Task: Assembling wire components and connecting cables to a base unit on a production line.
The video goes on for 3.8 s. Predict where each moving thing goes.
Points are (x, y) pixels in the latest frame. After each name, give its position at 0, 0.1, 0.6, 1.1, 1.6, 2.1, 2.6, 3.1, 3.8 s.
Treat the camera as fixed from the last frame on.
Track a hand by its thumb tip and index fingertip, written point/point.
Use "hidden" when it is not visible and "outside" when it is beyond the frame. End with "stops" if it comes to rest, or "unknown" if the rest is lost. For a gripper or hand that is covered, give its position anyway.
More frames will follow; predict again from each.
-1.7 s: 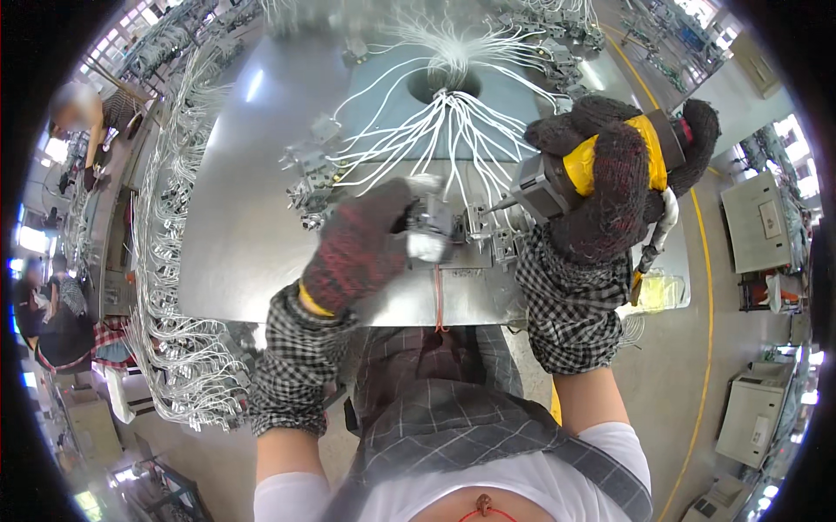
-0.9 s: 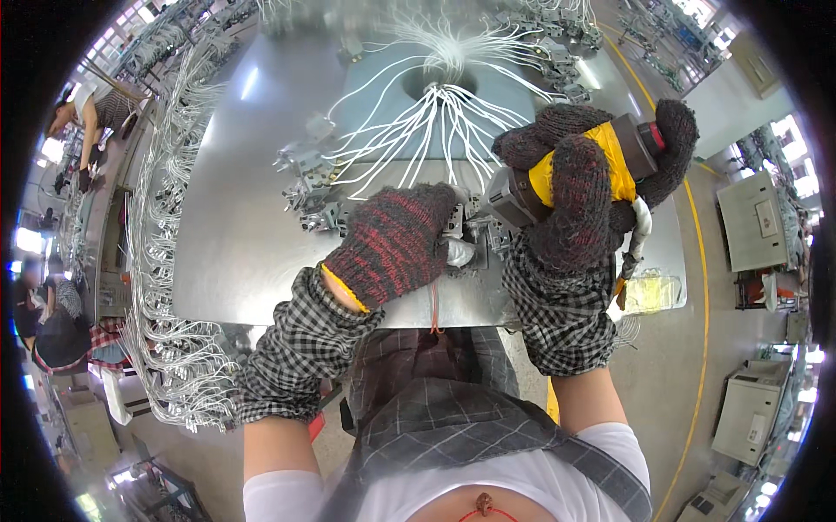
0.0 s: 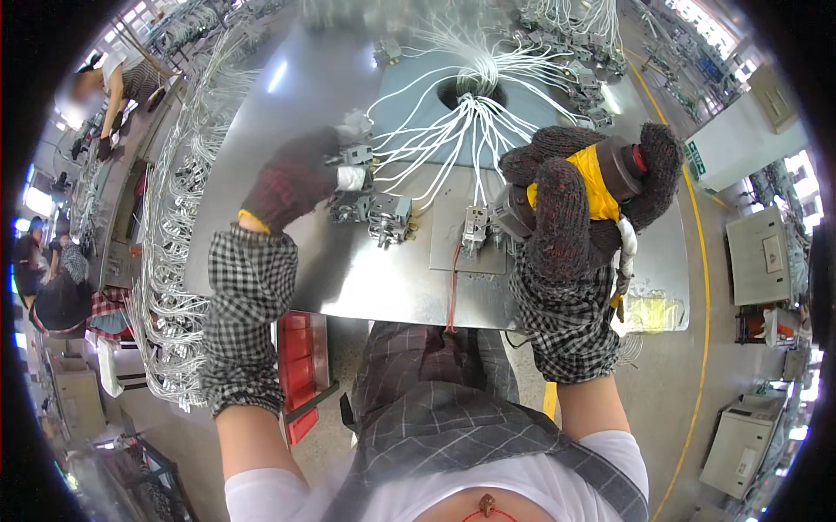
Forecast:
yellow-taped electric screwdriver: (577, 187) (578, 184) (577, 184) (617, 184) (569, 189) (582, 185) (602, 179) (593, 186) (582, 186)
left hand: (358, 166)/(350, 133) (361, 163)/(357, 129) (399, 156)/(422, 154) (483, 248)/(473, 194) (466, 257)/(466, 192) (417, 218)/(427, 172) (462, 234)/(452, 188) (486, 256)/(475, 207) (410, 185)/(403, 151)
right hand: (543, 170)/(639, 123) (540, 166)/(633, 118) (561, 155)/(653, 122) (644, 164)/(708, 140) (533, 169)/(616, 117) (551, 175)/(627, 122) (602, 155)/(666, 113) (572, 162)/(664, 125) (539, 173)/(629, 127)

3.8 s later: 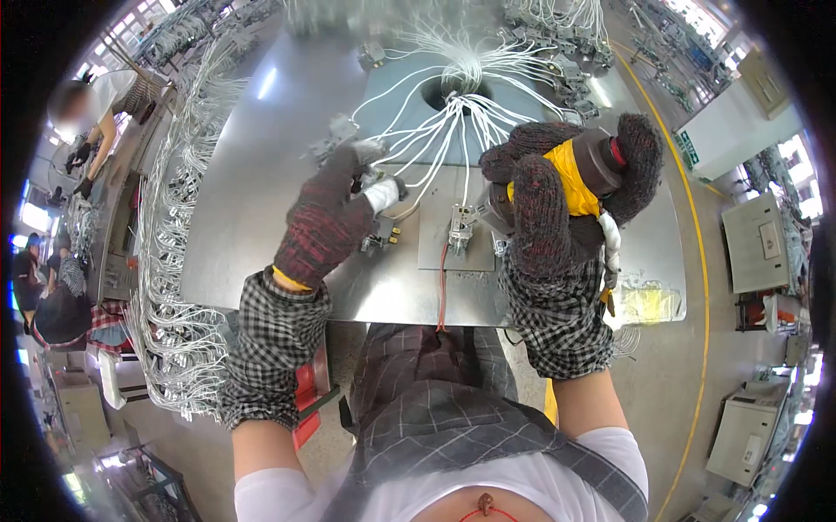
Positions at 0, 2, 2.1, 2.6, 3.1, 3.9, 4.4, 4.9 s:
yellow-taped electric screwdriver: (559, 179) (550, 177) (552, 179) (558, 178) (559, 182) (598, 177) (557, 179) (558, 178)
left hand: (390, 189)/(382, 156) (374, 135)/(359, 91) (373, 135)/(360, 90) (340, 158)/(329, 121) (382, 168)/(381, 124) (469, 255)/(458, 195) (472, 257)/(459, 200) (380, 247)/(386, 208)
right hand: (514, 170)/(604, 116) (521, 160)/(613, 107) (521, 162)/(618, 109) (519, 165)/(607, 121) (537, 162)/(628, 114) (621, 152)/(691, 128) (528, 159)/(619, 109) (505, 167)/(601, 110)

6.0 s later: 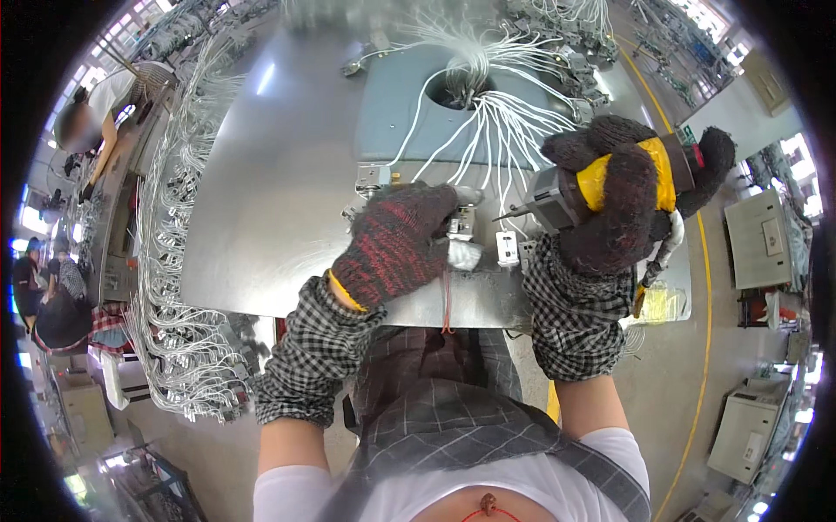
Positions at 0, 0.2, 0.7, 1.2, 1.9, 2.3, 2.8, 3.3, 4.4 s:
yellow-taped electric screwdriver: (609, 183) (597, 186) (580, 187) (568, 179) (573, 183) (573, 185) (578, 183) (616, 177) (579, 181)
bundle of white-wired metal components: (491, 133) (496, 132) (496, 124) (490, 121) (497, 121) (498, 121) (502, 120) (501, 130) (506, 120)
left hand: (482, 257)/(474, 199) (481, 253)/(471, 199) (484, 261)/(475, 197) (397, 245)/(412, 205) (421, 222)/(421, 203) (434, 220)/(422, 164) (406, 143)/(431, 135) (476, 243)/(475, 186) (429, 258)/(427, 203)
right hand: (637, 162)/(706, 129) (599, 155)/(696, 129) (532, 176)/(628, 103) (517, 168)/(589, 115) (532, 172)/(631, 112) (535, 173)/(637, 113) (537, 170)/(628, 110) (638, 161)/(708, 129) (538, 161)/(587, 112)

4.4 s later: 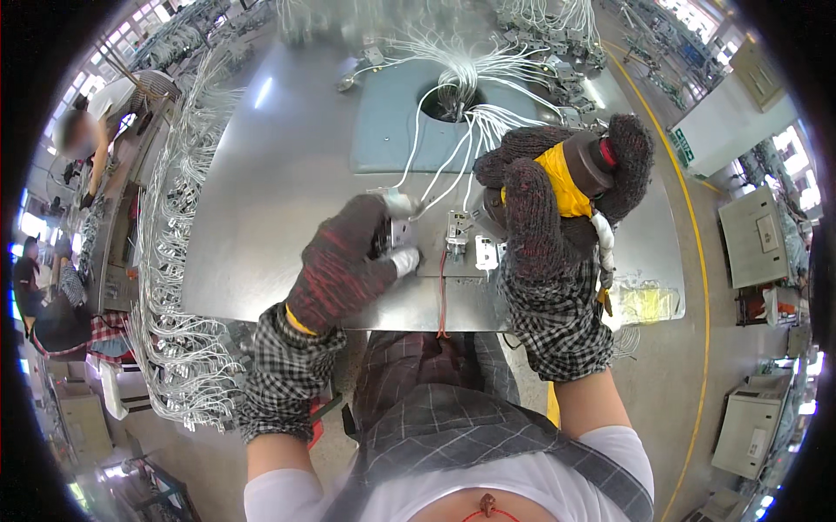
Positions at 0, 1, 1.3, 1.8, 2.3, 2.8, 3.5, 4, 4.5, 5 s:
yellow-taped electric screwdriver: (551, 183) (560, 182) (541, 189) (547, 183) (584, 178) (542, 188) (578, 160) (665, 209) (677, 232) (669, 230)
bundle of white-wired metal components: (483, 130) (485, 132) (489, 127) (489, 128) (499, 134) (493, 125) (505, 126) (538, 164) (528, 176) (527, 142)
left hand: (416, 265)/(412, 213) (463, 260)/(447, 210) (444, 266)/(415, 205) (407, 251)/(396, 214) (457, 257)/(436, 207) (463, 266)/(449, 214) (470, 274)/(454, 216) (446, 225)/(485, 194) (522, 114)/(524, 122) (560, 98)/(576, 52)
right hand: (511, 167)/(557, 116) (545, 162)/(624, 118) (505, 183)/(580, 126) (494, 178)/(586, 109) (597, 152)/(674, 125) (509, 174)/(589, 124) (589, 142)/(637, 100) (705, 203)/(698, 193) (709, 226)/(706, 215) (703, 234)/(699, 221)

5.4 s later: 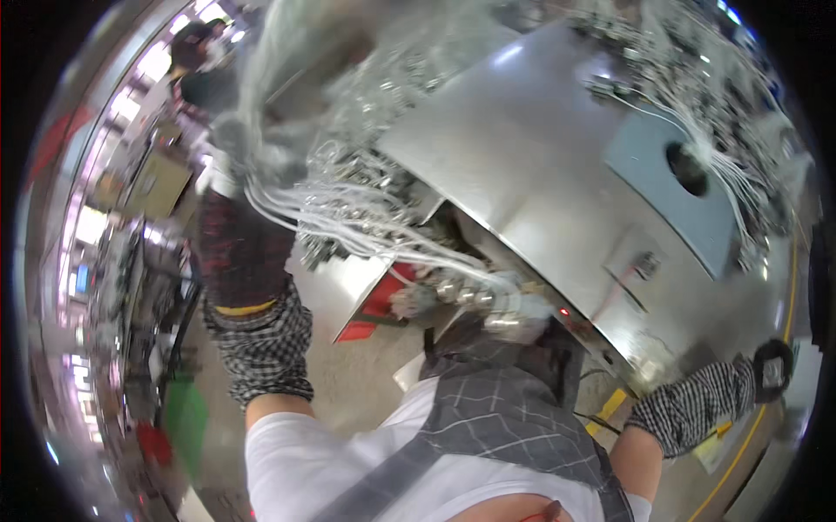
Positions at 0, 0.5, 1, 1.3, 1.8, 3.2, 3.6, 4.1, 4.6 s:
yellow-taped electric screwdriver: (773, 369) (774, 319) (758, 316) (740, 309) (739, 302) (760, 278) (752, 251) (764, 267) (771, 274)
bundle of white-wired metal components: (372, 241) (301, 278) hidden hidden hidden hidden hidden hidden hidden
bundle of white-wired metal components: (700, 146) (700, 146) (700, 146) (692, 150) (679, 153) (661, 146) (662, 146) (671, 149) (673, 156)
left hand: (215, 135)/(259, 122) (236, 236)/(234, 233) (336, 110)/(321, 102) (644, 142)/(680, 128) (672, 141)/(684, 139) (607, 242)/(627, 222) (590, 260)/(624, 228) (657, 231)/(659, 193) (663, 278)/(683, 250)
right hand: (797, 374)/(797, 361) (798, 311)/(794, 295) (782, 311)/(777, 287) (766, 297)/(766, 277) (766, 294)/(766, 269) (785, 270)/(792, 247) (772, 232)/(787, 209) (778, 251)/(802, 236) unknown

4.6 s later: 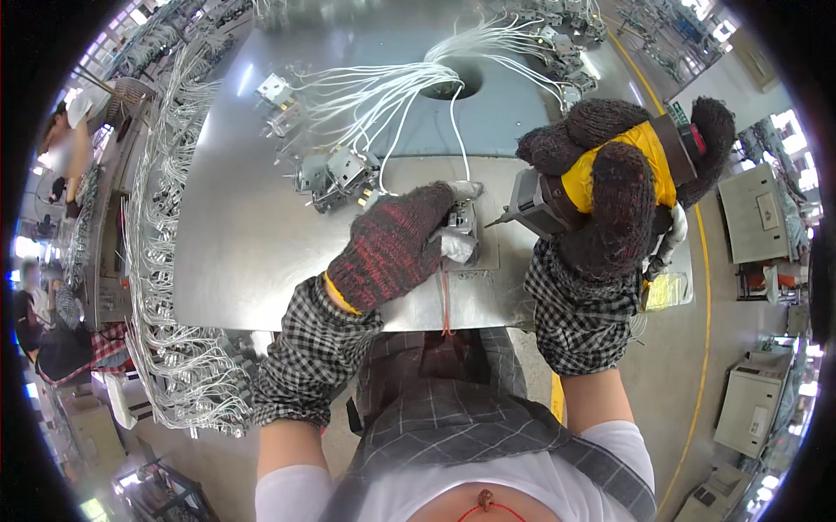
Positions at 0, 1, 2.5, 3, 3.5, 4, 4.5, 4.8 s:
yellow-taped electric screwdriver: (604, 172) (548, 176) (622, 167) (593, 170) (575, 175) (633, 170) (588, 175) (588, 177)
left hand: (468, 241)/(471, 191) (450, 257)/(454, 201) (489, 246)/(475, 183) (473, 250)/(461, 197) (414, 212)/(407, 201) (486, 247)/(480, 187) (466, 244)/(461, 203) (466, 241)/(467, 196)
right hand: (670, 160)/(716, 106) (501, 179)/(614, 92) (661, 143)/(726, 120) (591, 138)/(698, 101) (527, 158)/(646, 92) (687, 151)/(720, 128) (575, 136)/(668, 99) (586, 157)/(673, 104)

